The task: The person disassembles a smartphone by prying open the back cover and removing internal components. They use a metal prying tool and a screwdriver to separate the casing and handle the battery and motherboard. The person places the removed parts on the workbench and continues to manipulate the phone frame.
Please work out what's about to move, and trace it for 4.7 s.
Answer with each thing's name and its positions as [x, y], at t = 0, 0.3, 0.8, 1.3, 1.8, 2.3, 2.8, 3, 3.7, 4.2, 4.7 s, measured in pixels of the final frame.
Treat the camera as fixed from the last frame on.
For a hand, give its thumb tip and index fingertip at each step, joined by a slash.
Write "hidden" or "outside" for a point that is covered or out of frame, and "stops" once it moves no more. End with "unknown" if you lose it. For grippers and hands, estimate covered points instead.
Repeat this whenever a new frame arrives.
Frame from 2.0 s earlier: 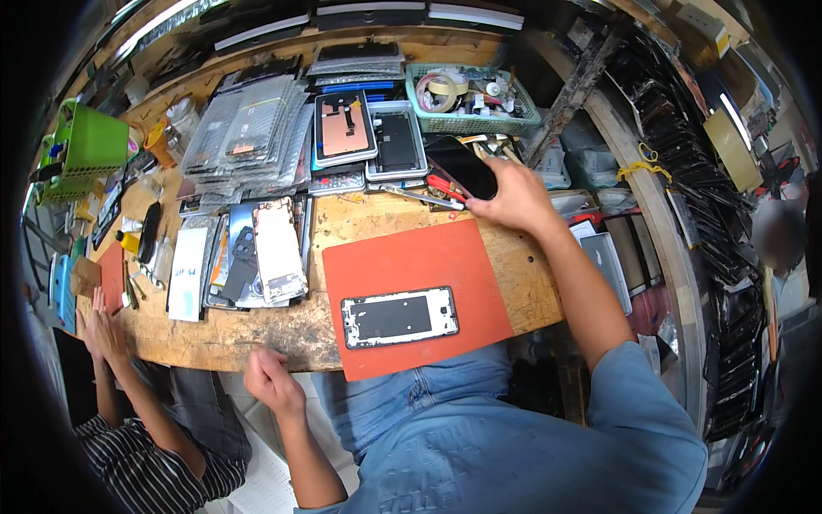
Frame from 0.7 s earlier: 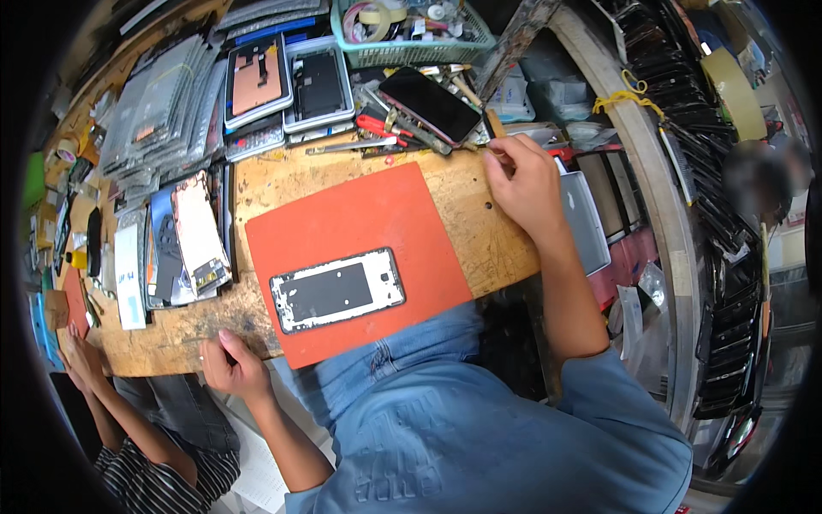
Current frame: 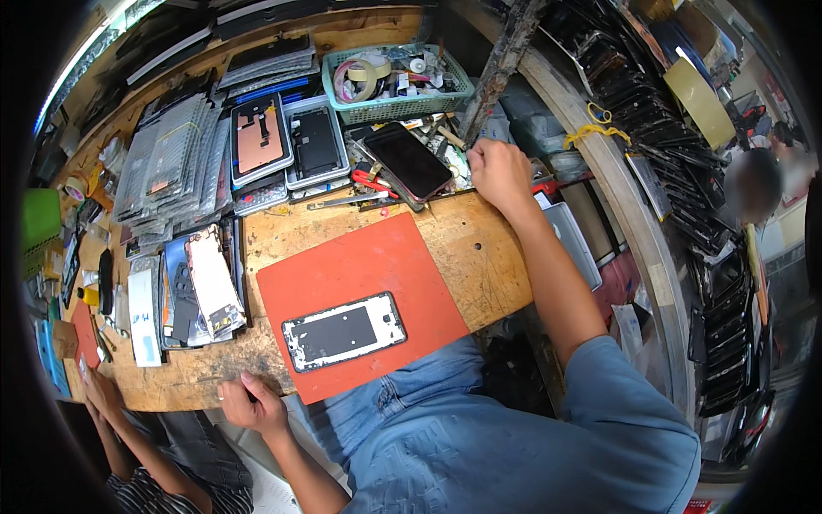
black smartphone with reddish edge: [407, 159] [407, 159] [407, 159] [398, 129] [392, 66] [396, 72] [396, 72] [396, 72] [396, 72] hidden hidden
wooden-handled prying blade: hidden hidden hidden hidden hidden hidden [415, 148] [423, 141] [455, 176] [459, 312] [447, 328]
left hand: [240, 371]/[251, 387] [240, 373]/[251, 388] [241, 373]/[252, 384] [245, 377]/[256, 384] [245, 375]/[256, 383] [246, 379]/[254, 382] [245, 376]/[255, 379] [247, 375]/[255, 378] [236, 377]/[252, 383] [355, 372]/[361, 386] [367, 364]/[356, 321]
right hand: [470, 152]/[476, 154] [477, 138]/[479, 137] [443, 166]/[454, 153] [416, 152]/[439, 122] [382, 89]/[411, 79] [417, 172]/[435, 160] [416, 154]/[426, 141] [422, 152]/[433, 151] [475, 151]/[462, 129] [472, 312]/[481, 280] [442, 336]/[435, 315]

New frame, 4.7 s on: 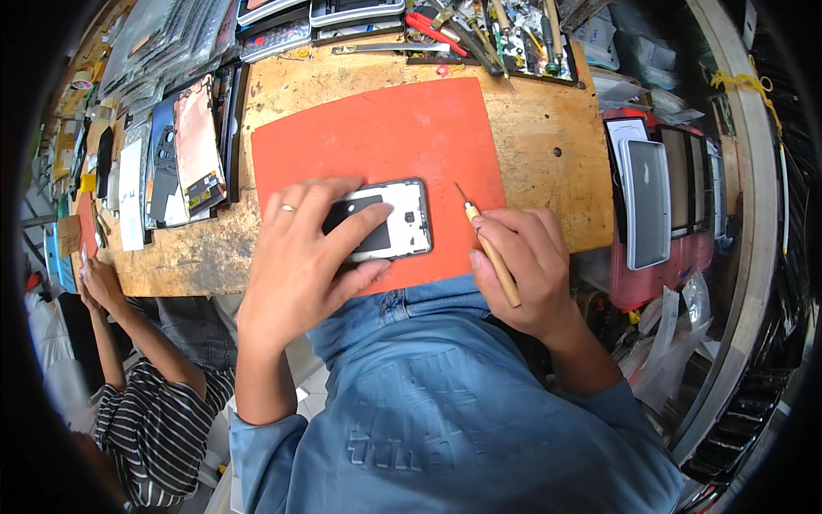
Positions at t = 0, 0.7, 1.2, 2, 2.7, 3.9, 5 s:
white and black phone frame: [360, 225] [349, 248] [349, 248] [353, 249] [349, 248] [358, 258] [359, 261]
wooden-handled prying blade: [489, 248] [445, 276] [443, 273] [449, 268] [445, 264] [441, 285] [439, 279]
left hand: [375, 267]/[374, 209] [374, 278]/[363, 225] [376, 278]/[362, 224] [380, 283]/[361, 224] [374, 280]/[362, 221] [384, 282]/[362, 231] [388, 286]/[363, 232]
right hand: [480, 254]/[480, 227] [449, 282]/[440, 258] [446, 276]/[436, 257] [445, 282]/[438, 262] [441, 281]/[438, 260] [441, 278]/[439, 260] [433, 278]/[436, 260]

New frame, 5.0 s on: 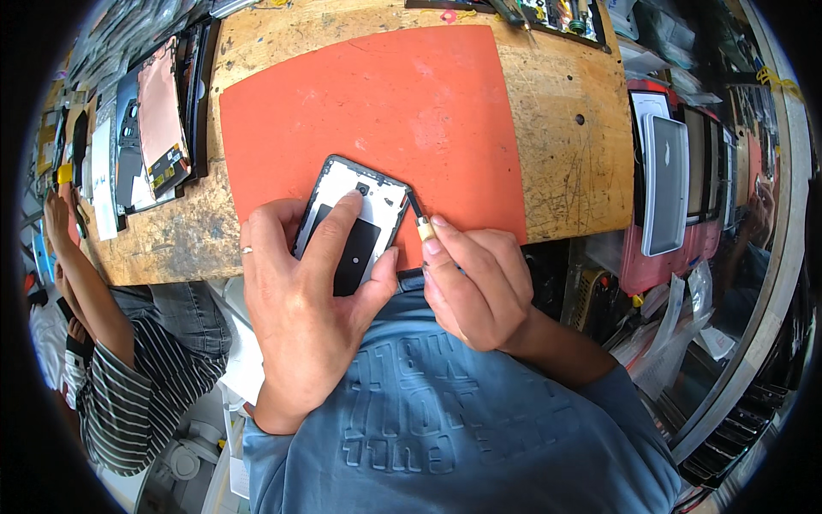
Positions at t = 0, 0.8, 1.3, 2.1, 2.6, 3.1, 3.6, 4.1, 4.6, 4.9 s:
white and black phone frame: [344, 238] [341, 231] [341, 230] [341, 228] [330, 214] [327, 213] [334, 229] [334, 223] [340, 232] [329, 182]
wooden-handled prying blade: [438, 260] [431, 246] [439, 243] [403, 202] [455, 226] [455, 230] [422, 242] [419, 234] [468, 216] [493, 136]
left hand: [378, 265]/[348, 205] [373, 261]/[348, 198] [375, 263]/[353, 199] [377, 256]/[356, 193] [350, 259]/[350, 199] [353, 207]/[273, 125] [372, 252]/[357, 189] [374, 254]/[362, 189] [404, 241]/[385, 182] [400, 207]/[387, 151]
right hand: [431, 258]/[435, 237] [435, 253]/[431, 224] [437, 256]/[434, 225] [415, 225]/[402, 187] [460, 243]/[445, 203] [458, 247]/[442, 210] [427, 257]/[415, 225] [417, 245]/[410, 214] [476, 225]/[465, 184] [495, 152]/[492, 116]

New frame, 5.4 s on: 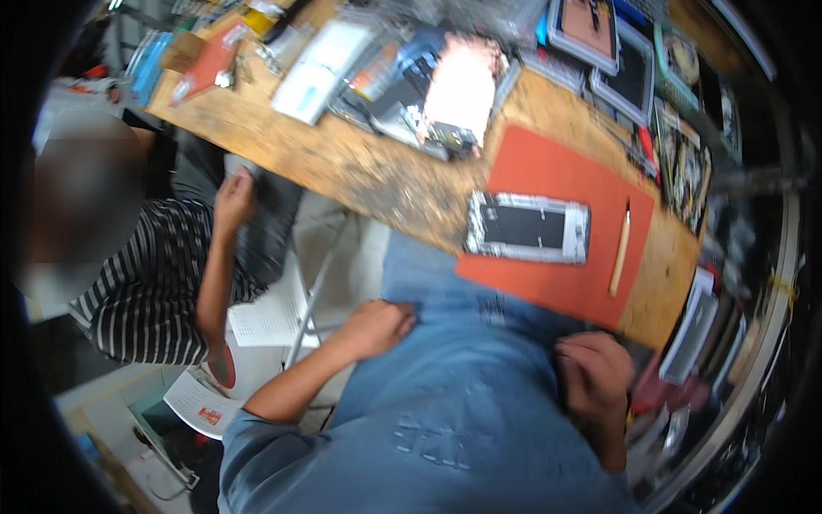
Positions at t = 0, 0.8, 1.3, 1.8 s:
left hand: [416, 332]/[417, 323] [423, 342]/[411, 353] [432, 340]/[439, 335] [478, 326]/[484, 325]
right hand: [564, 355]/[565, 346] [514, 345]/[515, 336] [514, 353]/[519, 343] [507, 337]/[513, 323]

